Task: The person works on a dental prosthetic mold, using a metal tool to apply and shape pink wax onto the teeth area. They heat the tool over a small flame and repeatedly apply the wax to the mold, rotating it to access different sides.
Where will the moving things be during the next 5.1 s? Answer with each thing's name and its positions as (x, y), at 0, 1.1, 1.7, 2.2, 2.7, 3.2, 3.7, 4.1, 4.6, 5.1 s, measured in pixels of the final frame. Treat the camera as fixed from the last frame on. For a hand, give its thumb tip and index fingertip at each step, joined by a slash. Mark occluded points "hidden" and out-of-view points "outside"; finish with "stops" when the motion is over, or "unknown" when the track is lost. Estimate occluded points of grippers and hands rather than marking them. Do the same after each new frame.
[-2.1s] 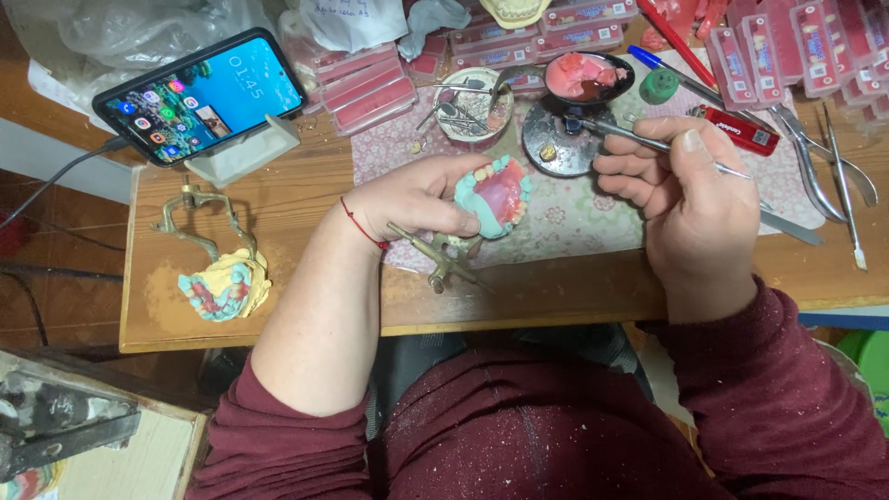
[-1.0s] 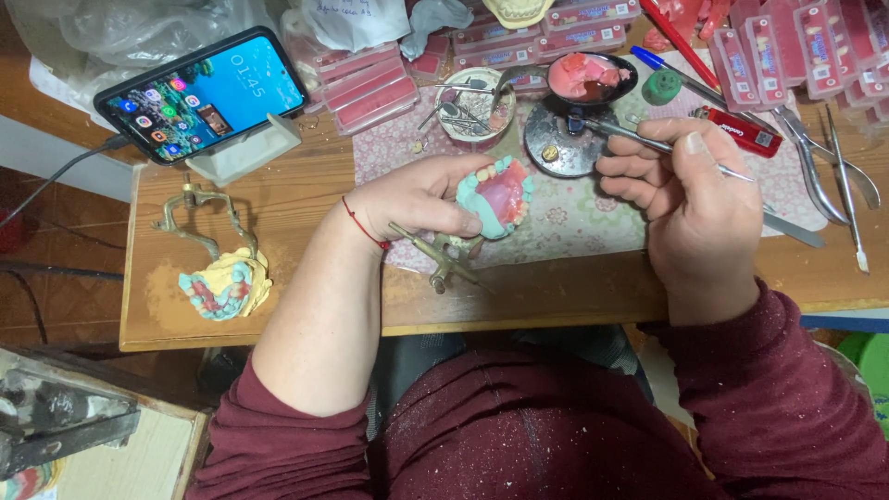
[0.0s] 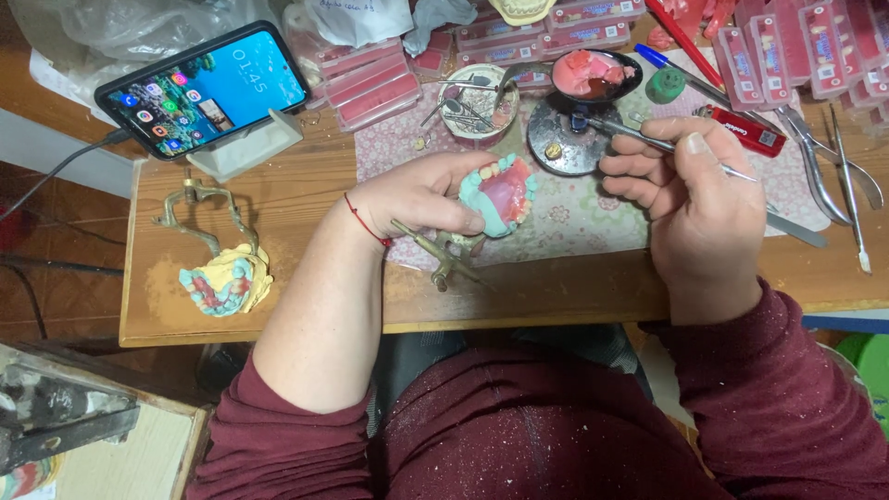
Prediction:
metal wax spatula: (670, 147) (603, 215) (605, 222) (618, 218) (597, 238) (601, 234) (589, 234) (582, 241) (578, 245) (579, 249)
right hand: (697, 134)/(659, 129) (622, 213)/(580, 215) (628, 212)/(588, 217) (638, 210)/(595, 219) (611, 234)/(573, 229) (617, 239)/(581, 232) (606, 242)/(572, 232) (593, 238)/(559, 229) (589, 238)/(560, 231) (586, 244)/(556, 236)

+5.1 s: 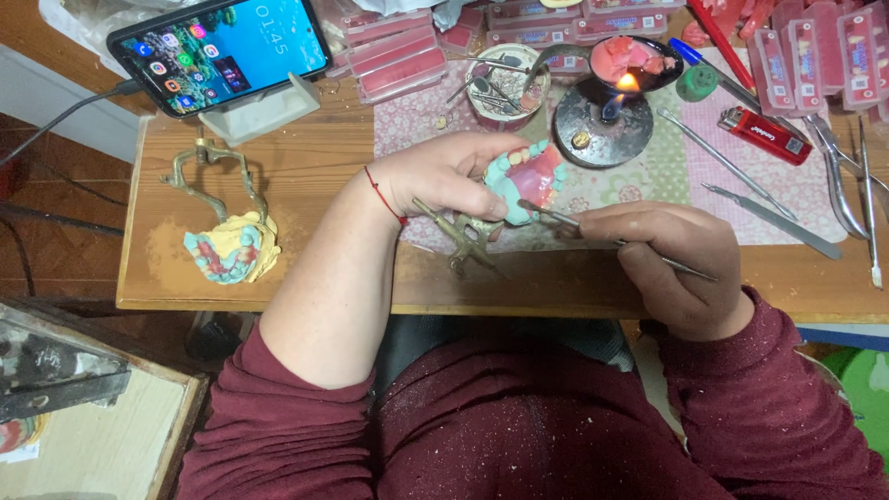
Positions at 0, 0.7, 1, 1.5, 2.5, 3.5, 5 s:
teal upper dental mold with pink wax on brass articulator arm: (515, 192) (515, 192) (517, 189) (525, 185) (534, 214) (568, 293) (528, 196)
metal wax spatula: (618, 242) (632, 235) (639, 243) (708, 206) (785, 191) (685, 252) (771, 116)
left hand: (500, 212)/(547, 176) (502, 213)/(551, 171) (502, 211)/(552, 166) (509, 208)/(562, 162) (508, 245)/(560, 179) (535, 346)/(532, 213) (512, 227)/(485, 150)
right hand: (626, 236)/(594, 226) (644, 244)/(610, 232) (651, 245)/(617, 231) (705, 210)/(688, 191) (743, 221)/(746, 187) (578, 330)/(673, 284) (803, 99)/(768, 100)

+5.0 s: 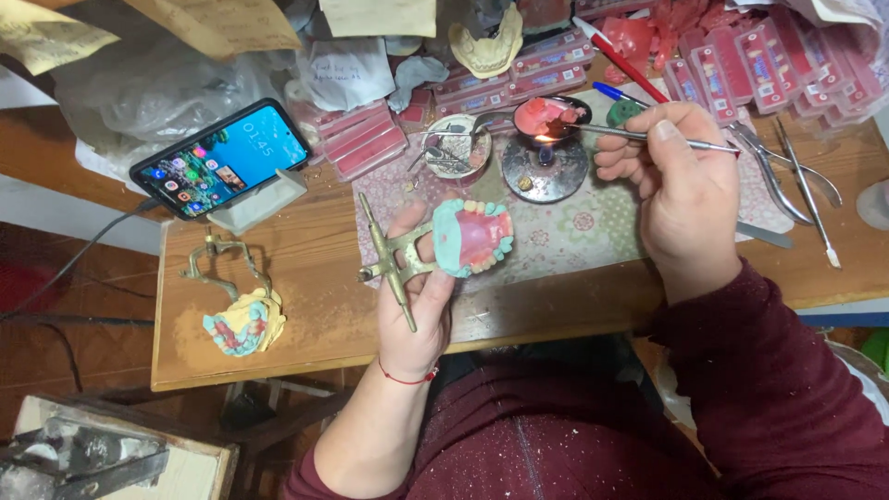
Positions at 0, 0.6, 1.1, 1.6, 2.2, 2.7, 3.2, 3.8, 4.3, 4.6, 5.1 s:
teal upper dental mold with pink wax on brass articulator arm: (460, 237) (454, 236) (455, 238) (452, 239) (453, 240) (446, 239) (439, 254) (444, 259) (431, 238) (439, 213) (443, 226)
metal wax spatula: (647, 137) (588, 236) (584, 250) (592, 245) (591, 225) (637, 127) (616, 170) (561, 249) (629, 124) (632, 131) (568, 235)
left hand: (449, 266)/(419, 206) (444, 264)/(417, 210) (449, 267)/(419, 214) (444, 268)/(416, 214) (445, 267)/(419, 213) (435, 268)/(417, 210) (393, 266)/(409, 202) (396, 257)/(423, 212) (382, 217)/(415, 171) (395, 186)/(441, 147) (401, 201)/(440, 151)
right hand: (666, 121)/(642, 126) (619, 235)/(593, 238) (607, 248)/(586, 249) (620, 241)/(595, 243) (616, 217)/(592, 219) (666, 116)/(639, 126) (656, 146)/(621, 168) (588, 247)/(562, 251) (661, 106)/(623, 122) (657, 106)/(626, 126) (593, 228)/(560, 240)

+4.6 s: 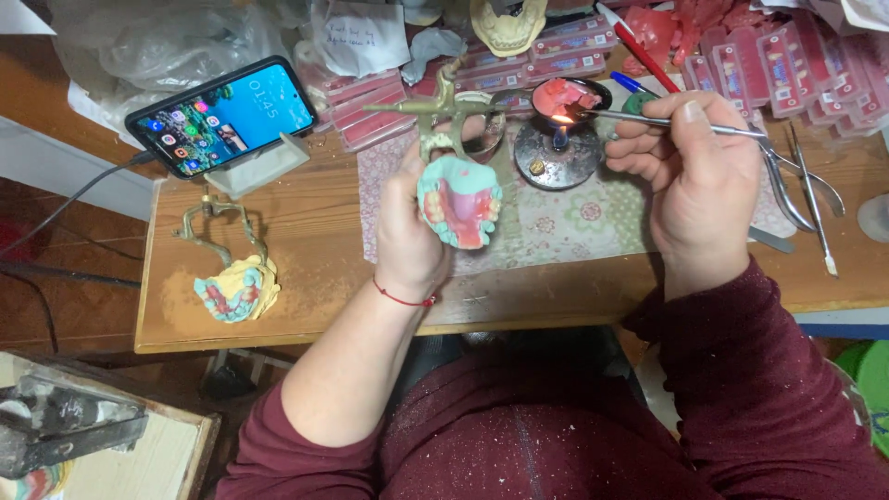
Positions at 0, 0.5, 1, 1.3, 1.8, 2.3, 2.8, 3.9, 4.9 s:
metal wax spatula: (667, 124) (595, 226) (590, 233) (588, 243) (575, 258) (671, 137) (684, 125) (599, 227) (600, 202)
left hand: (413, 160)/(465, 123) (419, 176)/(463, 127) (416, 174)/(455, 121) (417, 174)/(455, 120) (414, 172)/(453, 124) (417, 172)/(457, 127) (427, 174)/(466, 132) stops
right hand: (697, 99)/(660, 118) (624, 221)/(585, 231) (612, 239)/(579, 242) (608, 243)/(578, 245) (587, 264)/(569, 256) (697, 141)/(662, 144) (715, 111)/(673, 128) (624, 235)/(592, 231) (643, 186)/(603, 203)

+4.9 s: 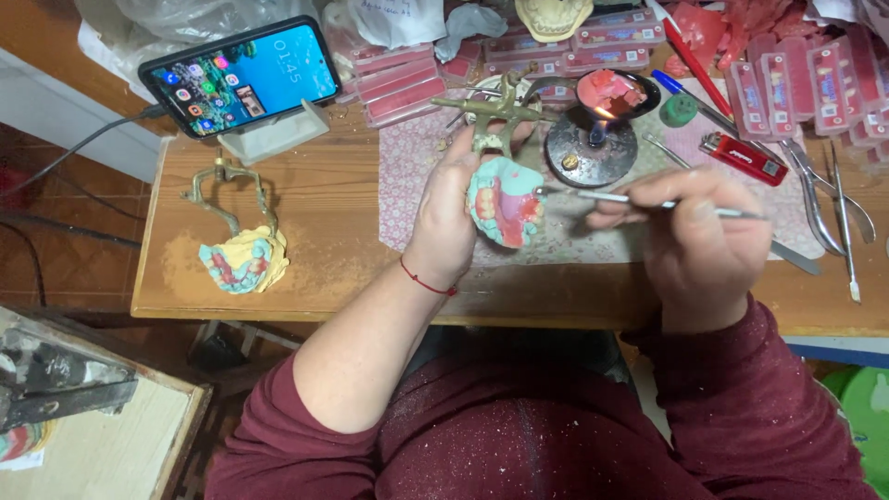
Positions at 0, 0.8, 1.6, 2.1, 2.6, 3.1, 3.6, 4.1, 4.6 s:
metal wax spatula: (653, 203) (634, 235) (644, 240) (638, 254) (638, 259) (624, 266) (737, 131) (703, 193) (641, 242)
right hand: (705, 189)/(655, 203) (655, 245)/(612, 230) (674, 258)/(628, 241) (661, 273)/(622, 255) (657, 272)/(627, 261) (645, 290)/(616, 269) (788, 121)/(730, 125) (741, 173)/(687, 175) (677, 250)/(626, 239)

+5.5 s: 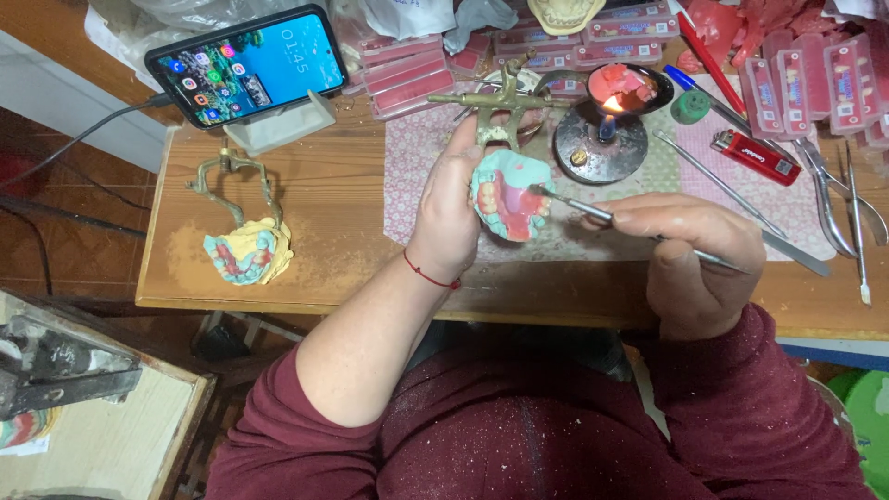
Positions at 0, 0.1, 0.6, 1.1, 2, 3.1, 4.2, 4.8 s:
teal upper dental mold with pink wax on brass articulator arm: (508, 186) (509, 186) (508, 187) (509, 186) (510, 186) (489, 186) stops
metal wax spatula: (639, 229) (642, 227) (622, 234) (618, 238) (638, 258) (727, 137) (642, 249) (638, 239)
left hand: (476, 147)/(525, 108) (475, 146)/(524, 108) (477, 146)/(524, 107) (474, 148)/(519, 108) (474, 148)/(519, 108) (451, 181)/(466, 124) (446, 188)/(453, 128) (451, 185)/(460, 129)
right hand: (668, 246)/(625, 227) (669, 247)/(626, 226) (642, 249)/(611, 226) (633, 261)/(605, 230) (652, 283)/(614, 246) (781, 124)/(728, 132) (667, 265)/(626, 250) (659, 250)/(626, 224)

